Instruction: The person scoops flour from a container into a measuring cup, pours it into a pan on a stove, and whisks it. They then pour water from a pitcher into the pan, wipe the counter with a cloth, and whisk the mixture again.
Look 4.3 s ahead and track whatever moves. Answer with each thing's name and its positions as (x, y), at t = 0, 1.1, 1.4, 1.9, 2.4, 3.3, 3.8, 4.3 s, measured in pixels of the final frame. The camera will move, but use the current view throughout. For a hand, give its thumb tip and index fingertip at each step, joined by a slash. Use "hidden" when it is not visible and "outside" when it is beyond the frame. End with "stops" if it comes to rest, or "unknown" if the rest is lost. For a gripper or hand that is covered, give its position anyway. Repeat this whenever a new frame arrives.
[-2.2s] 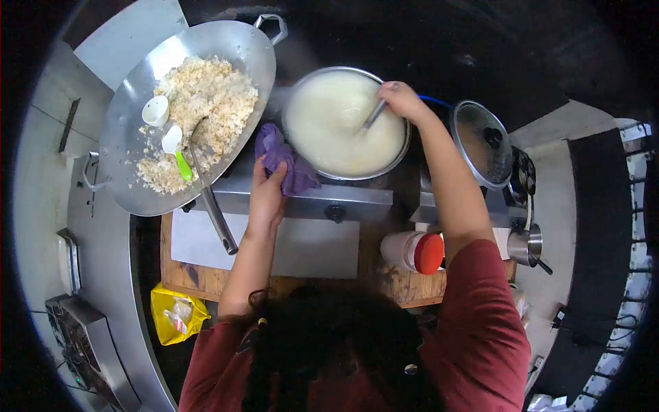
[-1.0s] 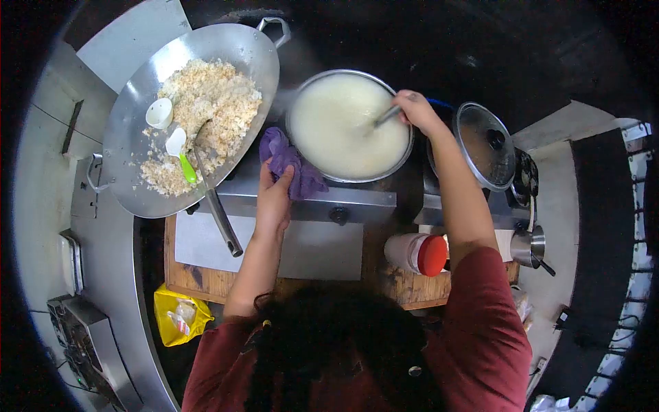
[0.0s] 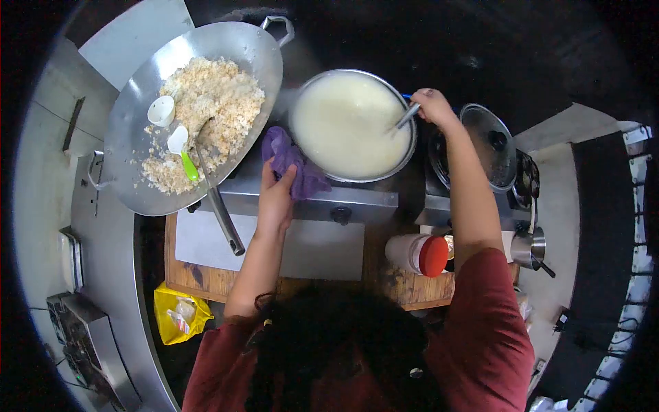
metal wire whisk: (399, 123) (401, 103) (405, 143) (362, 104) (366, 162) (353, 100) (396, 131) (382, 113)
right hand: (416, 90)/(417, 99) (410, 85)/(415, 94) (413, 121)/(417, 127) (360, 105)/(363, 101) (364, 156)/(366, 153) (357, 101)/(362, 95) (391, 134)/(390, 126) (387, 122)/(385, 113)

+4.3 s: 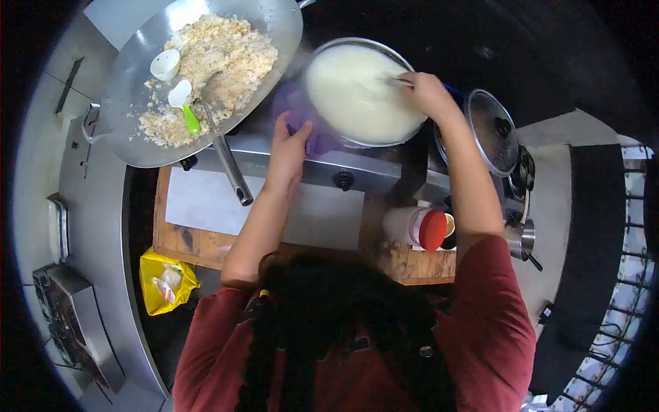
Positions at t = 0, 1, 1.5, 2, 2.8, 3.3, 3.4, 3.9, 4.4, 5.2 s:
metal wire whisk: (398, 81) (400, 101) (382, 100) (380, 106) (382, 117) (388, 125) (387, 125) (390, 131) (372, 158) (378, 151)
purple cloth: (305, 119) (283, 235) (266, 280) (233, 286) (286, 243) (322, 278) (319, 280) (274, 281) (226, 261) (241, 222)
left hand: (309, 118)/(299, 106) (246, 241)/(266, 223) (231, 284)/(254, 265) (225, 279)/(226, 265) (281, 229)/(287, 225) (305, 267)/(314, 254) (301, 270)/(309, 257) (257, 268)/(267, 258) (213, 247)/(222, 237) (253, 241)/(253, 220)
right hand: (404, 90)/(401, 82) (407, 100)/(409, 100) (385, 93)/(393, 90) (379, 103)/(392, 99) (378, 117)/(394, 112) (389, 126)/(397, 114) (396, 123)/(393, 113) (399, 141)/(401, 127) (376, 183)/(389, 164) (382, 167)/(390, 155)

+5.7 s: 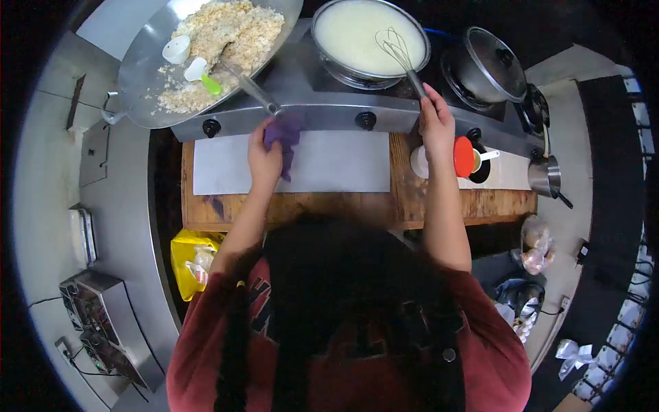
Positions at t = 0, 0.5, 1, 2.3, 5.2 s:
metal wire whisk: (408, 68) (409, 58) (410, 54) (446, 106) hidden
purple cloth: (283, 141) (309, 66) (306, 52) (363, 91) hidden
left hand: (279, 140)/(274, 119) (307, 72)/(306, 55) (310, 57)/(303, 45) (384, 109)/(378, 105) unknown
right hand: (422, 98)/(420, 87) (424, 83)/(426, 70) (428, 78)/(432, 67) (464, 134)/(465, 120) unknown

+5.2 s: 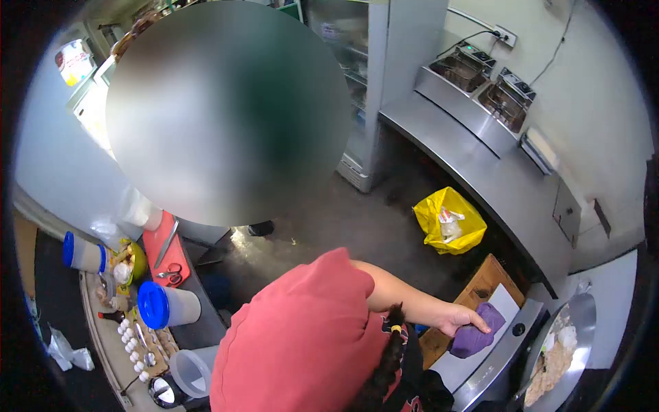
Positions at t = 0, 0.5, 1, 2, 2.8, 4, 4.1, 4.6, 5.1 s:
purple cloth: hidden (485, 364) (491, 390) (464, 411) (459, 404) outside outside outside (488, 405)

